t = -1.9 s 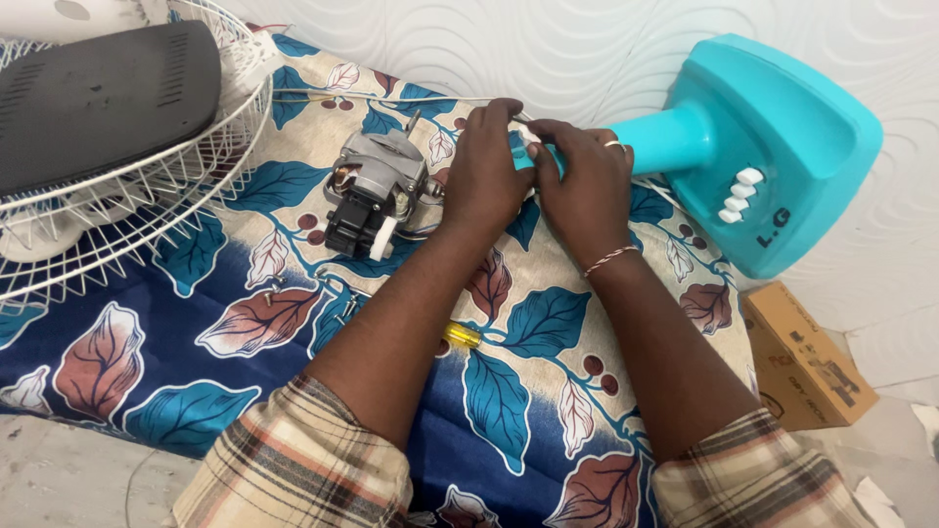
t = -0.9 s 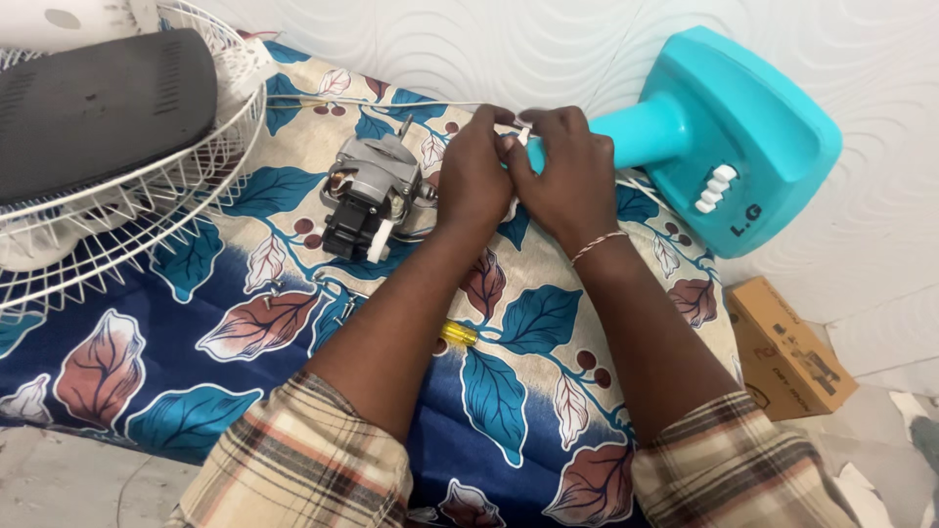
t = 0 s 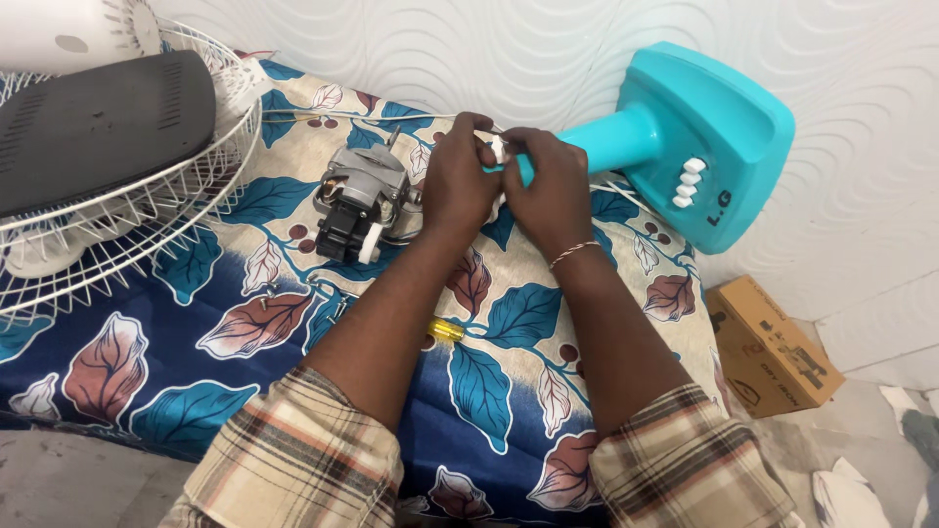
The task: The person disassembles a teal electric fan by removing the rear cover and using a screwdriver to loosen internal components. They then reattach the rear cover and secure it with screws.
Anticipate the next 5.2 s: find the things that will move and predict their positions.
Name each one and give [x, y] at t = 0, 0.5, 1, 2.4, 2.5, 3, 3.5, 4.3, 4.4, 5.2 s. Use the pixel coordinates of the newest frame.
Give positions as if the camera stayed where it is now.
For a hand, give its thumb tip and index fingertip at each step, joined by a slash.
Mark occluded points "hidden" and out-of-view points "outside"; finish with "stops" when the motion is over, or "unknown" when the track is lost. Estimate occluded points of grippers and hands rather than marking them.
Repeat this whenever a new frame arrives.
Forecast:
left hand: [507, 169]/[488, 130] [511, 186]/[484, 133] [509, 165]/[471, 109] [503, 177]/[463, 109] [509, 172]/[465, 103] [500, 160]/[474, 107] [505, 176]/[476, 120] [497, 157]/[476, 113] [492, 156]/[477, 114] [500, 170]/[488, 136]
right hand: [505, 156]/[507, 134] [521, 143]/[519, 112] [519, 155]/[523, 115] [521, 169]/[525, 108] [521, 170]/[525, 108] [499, 161]/[517, 112] [519, 145]/[507, 115] [493, 152]/[506, 125] [489, 153]/[508, 126] [511, 144]/[515, 117]

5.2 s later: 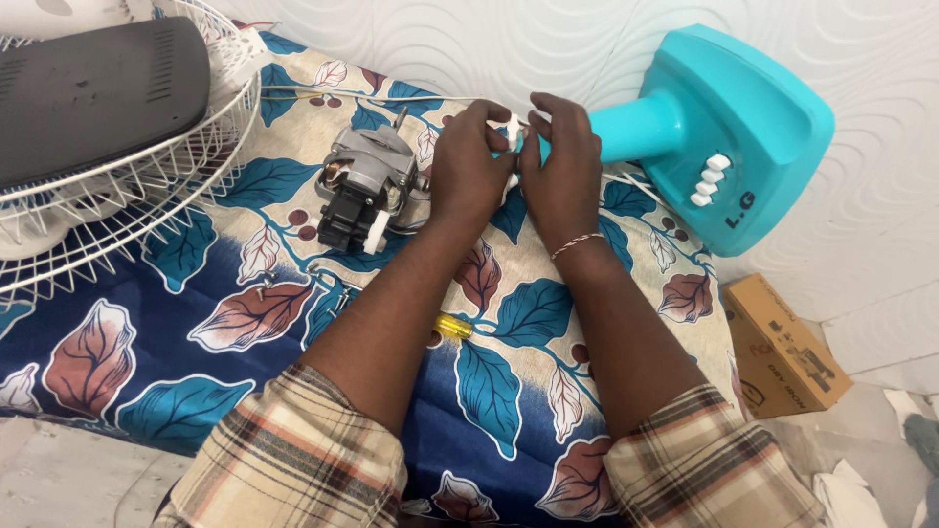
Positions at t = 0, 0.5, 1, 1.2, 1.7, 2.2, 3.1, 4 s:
left hand: [515, 157]/[504, 119] [521, 157]/[496, 106] [496, 133]/[497, 122] [503, 137]/[499, 122] [507, 138]/[496, 127] [507, 136]/[489, 128] [507, 145]/[485, 106] [500, 142]/[477, 107]
right hand: [530, 129]/[535, 98] [527, 133]/[520, 111] [530, 132]/[511, 120] [528, 132]/[515, 118] [537, 131]/[529, 111] [521, 143]/[527, 114] [516, 150]/[516, 123] [527, 130]/[529, 120]

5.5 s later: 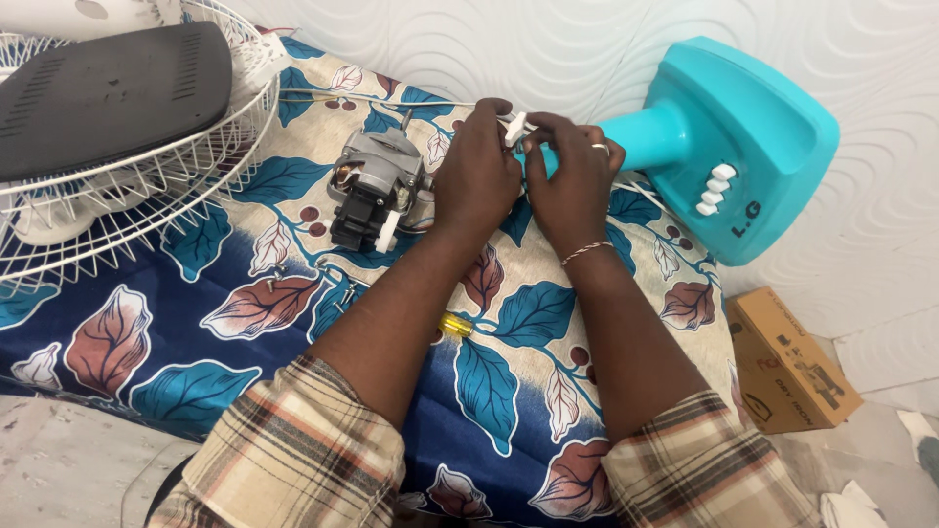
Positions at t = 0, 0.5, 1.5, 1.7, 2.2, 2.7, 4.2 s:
teal fan stand with base: [695, 141] [697, 144] [701, 152] [701, 148] [708, 145] [699, 135] [708, 124]
small white plastic knob: [515, 128] [509, 79] [271, 250] [288, 254] stops
yellow-handled screwdriver: [455, 324] [455, 324] [455, 324] [455, 324] [455, 324] [455, 324] [423, 336]
left hand: [513, 151]/[504, 110] [507, 95]/[507, 71] [277, 256]/[275, 238] [288, 253]/[288, 233] [517, 173]/[481, 134] [518, 141]/[505, 130] [522, 156]/[500, 105]
right hand: [527, 145]/[530, 120] [527, 147]/[523, 124] [532, 155]/[520, 145] [529, 166]/[518, 140] [538, 171]/[524, 115] [541, 159]/[523, 107] [442, 323]/[483, 303]

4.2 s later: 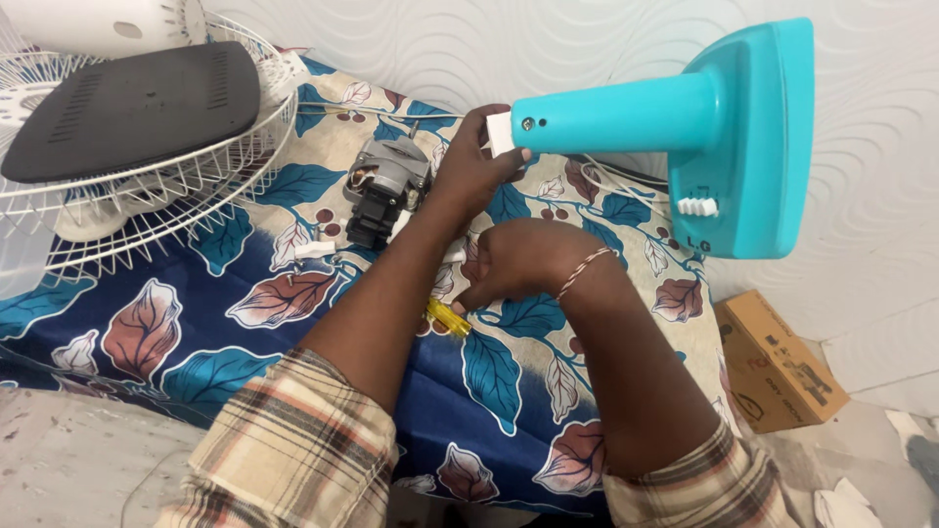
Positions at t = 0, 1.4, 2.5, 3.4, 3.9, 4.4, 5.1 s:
yellow-handled screwdriver: [445, 315] [589, 109] [569, 113] [556, 115] [551, 127] [559, 113] [565, 102]
right hand: [458, 310]/[495, 293] [608, 100]/[609, 65] [568, 114]/[576, 68] [546, 120]/[548, 71] [528, 130]/[529, 96] [563, 117]/[554, 67] [546, 117]/[566, 74]

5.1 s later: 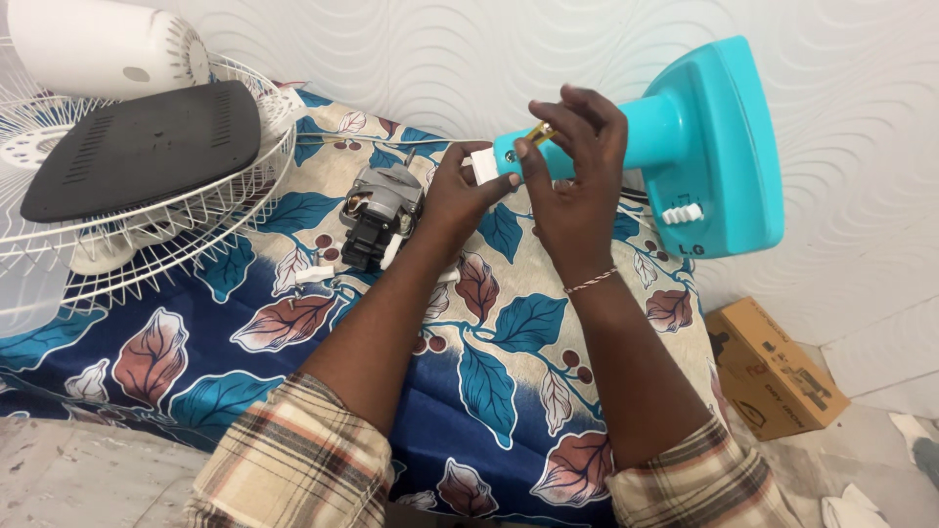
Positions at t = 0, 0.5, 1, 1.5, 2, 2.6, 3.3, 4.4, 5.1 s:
yellow-handled screwdriver: [537, 135] [534, 139] [526, 146] [531, 148] [534, 147] [525, 142] [524, 146] [545, 143] [553, 147]
right hand: [525, 146]/[541, 108] [525, 149]/[538, 115] [514, 159]/[523, 121] [517, 151]/[525, 113] [515, 153]/[525, 108] [526, 147]/[519, 105] [513, 154]/[516, 117] [537, 151]/[544, 95] [544, 145]/[577, 91]

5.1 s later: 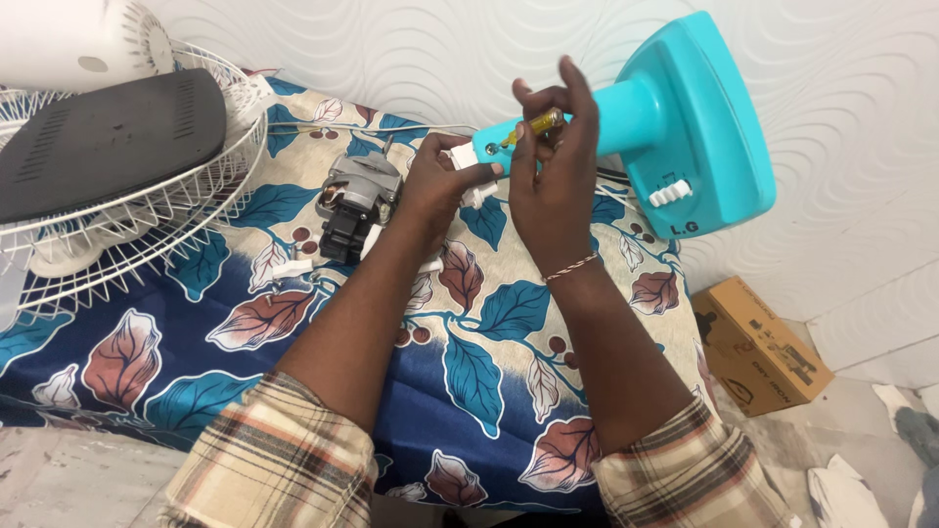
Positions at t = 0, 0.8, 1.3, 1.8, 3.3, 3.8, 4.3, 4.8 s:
yellow-handled screwdriver: [531, 128] [511, 129] [501, 136] [512, 134] [520, 136] [532, 118] [555, 125] [543, 123]
right hand: [522, 126]/[554, 67] [513, 131]/[507, 89] [486, 138]/[483, 110] [493, 129]/[496, 91] [501, 133]/[504, 107] [520, 120]/[545, 62] [571, 107]/[594, 78] [542, 114]/[563, 77]

